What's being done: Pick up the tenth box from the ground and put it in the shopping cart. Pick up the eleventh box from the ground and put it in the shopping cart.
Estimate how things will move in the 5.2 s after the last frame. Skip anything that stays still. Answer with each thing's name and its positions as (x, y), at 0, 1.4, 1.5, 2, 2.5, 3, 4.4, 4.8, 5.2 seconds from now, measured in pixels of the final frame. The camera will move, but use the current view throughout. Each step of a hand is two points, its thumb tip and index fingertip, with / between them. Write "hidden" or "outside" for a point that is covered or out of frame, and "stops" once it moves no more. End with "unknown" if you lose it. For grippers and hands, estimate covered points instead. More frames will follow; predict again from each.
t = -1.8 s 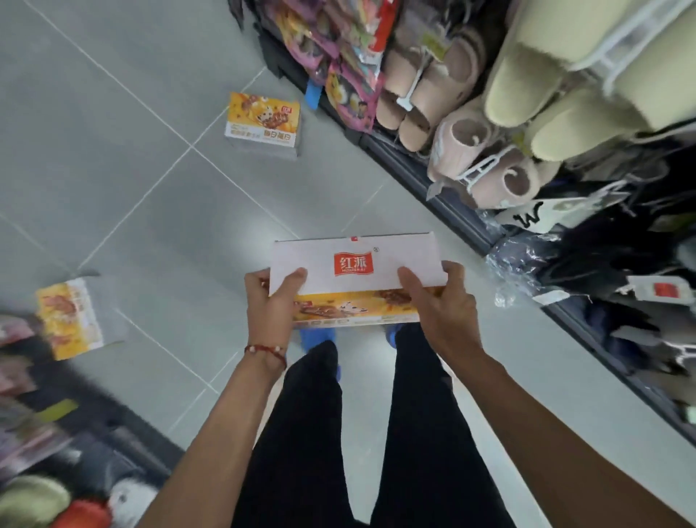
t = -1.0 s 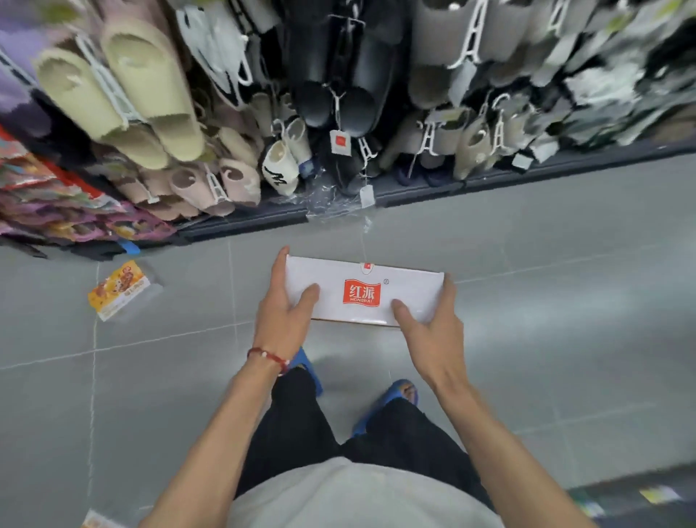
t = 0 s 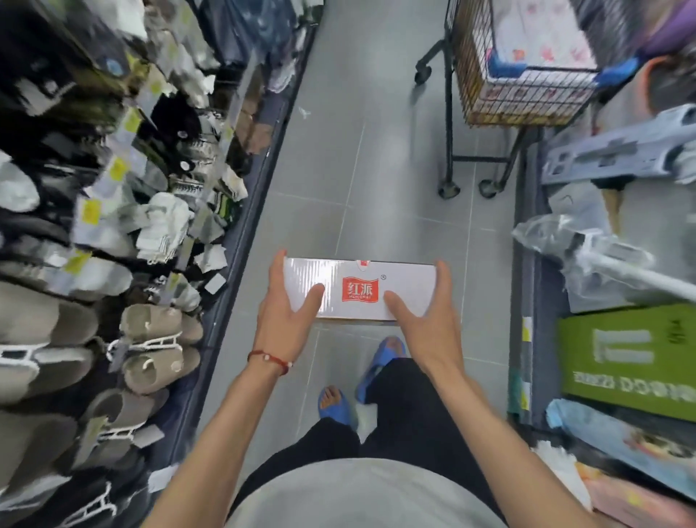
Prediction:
white and orange snack box: (360, 290) outside outside outside outside outside outside outside hidden
left hand: (318, 285)/(282, 248) outside outside outside outside outside outside (502, 16)/(510, 24) (491, 147)/(494, 155)
right hand: (389, 294)/(437, 258) outside outside outside outside outside outside (453, 38)/(463, 44) (432, 146)/(440, 154)

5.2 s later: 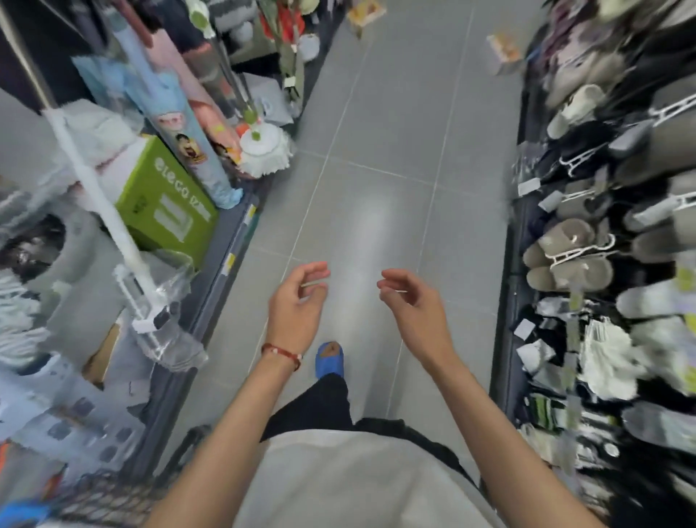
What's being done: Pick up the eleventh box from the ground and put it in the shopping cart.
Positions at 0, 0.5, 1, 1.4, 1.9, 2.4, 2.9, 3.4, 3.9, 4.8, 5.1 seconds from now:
left hand: (321, 288)/(327, 267) (395, 119)/(407, 100) outside outside outside outside outside outside outside (507, 38)/(501, 41) (507, 32)/(499, 36)
right hand: (386, 291)/(382, 276) (448, 126)/(449, 112) (482, 2)/outside outside outside outside outside outside outside (515, 51)/(518, 63) (516, 37)/(517, 52)

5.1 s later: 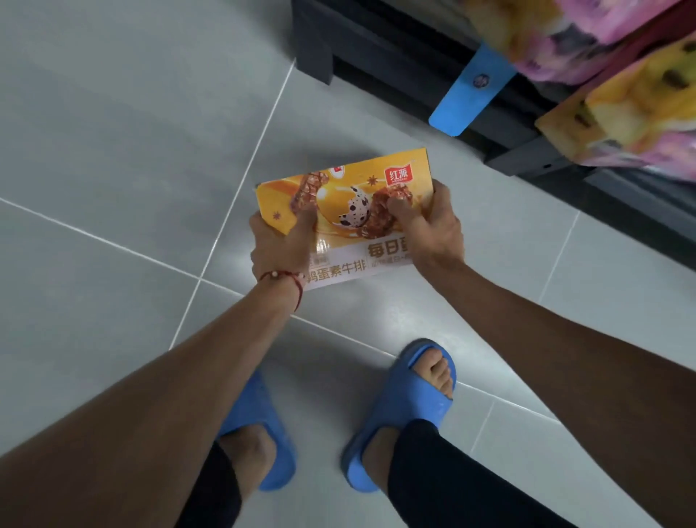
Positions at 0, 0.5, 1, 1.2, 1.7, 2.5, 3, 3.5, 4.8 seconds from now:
white and orange snack box: (348, 218) (319, 336) hidden hidden hidden hidden hidden hidden hidden
left hand: (314, 203)/(283, 213) (140, 205)/(115, 283) unknown
right hand: (390, 194)/(415, 183) (454, 209)/(477, 273) unknown

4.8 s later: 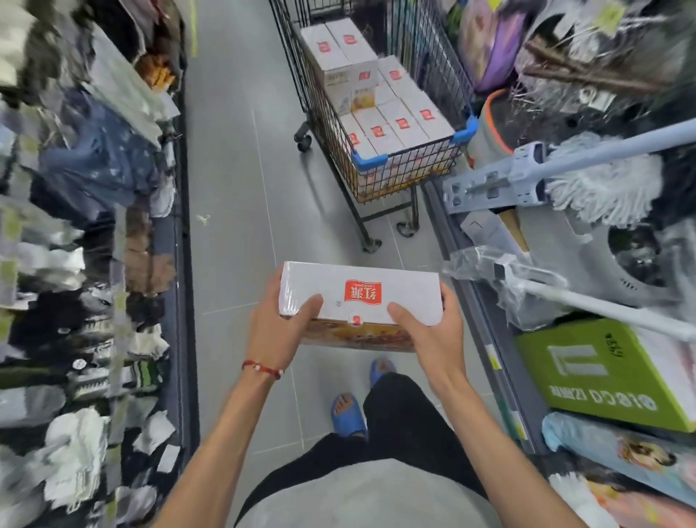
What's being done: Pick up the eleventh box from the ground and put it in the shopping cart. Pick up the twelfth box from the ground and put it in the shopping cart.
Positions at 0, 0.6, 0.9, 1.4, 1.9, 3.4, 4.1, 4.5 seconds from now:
white and orange snack box: (361, 302) (347, 99) (338, 31) outside outside (376, 33) stops
left hand: (321, 295)/(301, 271) (310, 82)/(298, 71) (304, 4)/outside outside outside (364, 15)/(372, 16) (360, 7)/(367, 1) (350, 35)/(362, 37)
right hand: (390, 307)/(426, 279) (372, 105)/(403, 97) (369, 41)/(393, 36) outside (408, 1)/(431, 4) (375, 44)/(400, 56) (364, 56)/(374, 60) (350, 67)/(363, 70)

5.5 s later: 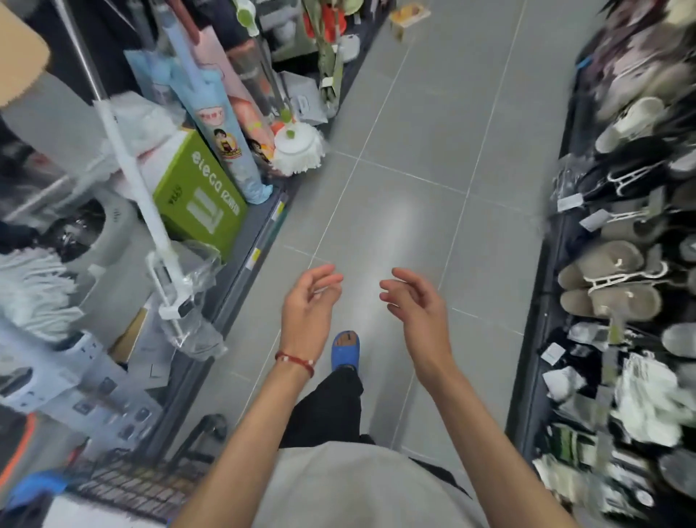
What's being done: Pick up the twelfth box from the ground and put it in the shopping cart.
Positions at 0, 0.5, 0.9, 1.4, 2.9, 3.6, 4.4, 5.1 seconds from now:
white and orange snack box: (409, 20) (409, 20) (409, 20) (409, 20) (409, 20) (409, 20) (412, 21) (427, 9)
left hand: (337, 289)/(337, 269) (405, 105)/(411, 88) outside outside outside outside (409, 6)/(404, 17) outside/(416, 1)
right hand: (389, 289)/(389, 274) (452, 105)/(454, 97) outside outside outside outside outside/(428, 7) outside

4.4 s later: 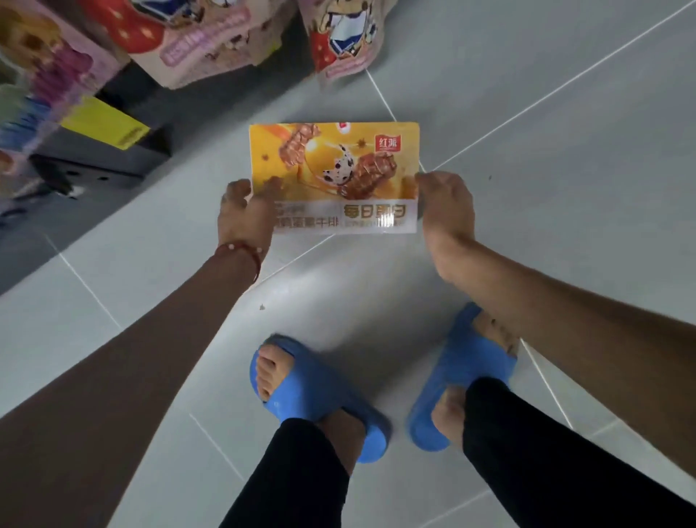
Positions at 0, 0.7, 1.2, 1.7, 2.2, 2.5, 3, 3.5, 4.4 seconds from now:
white and orange snack box: (334, 177) (339, 248) outside hidden hidden hidden hidden hidden hidden
left hand: (280, 174)/(268, 182) (261, 198)/(251, 234) unknown
right hand: (417, 176)/(412, 184) (416, 194)/(421, 206) unknown

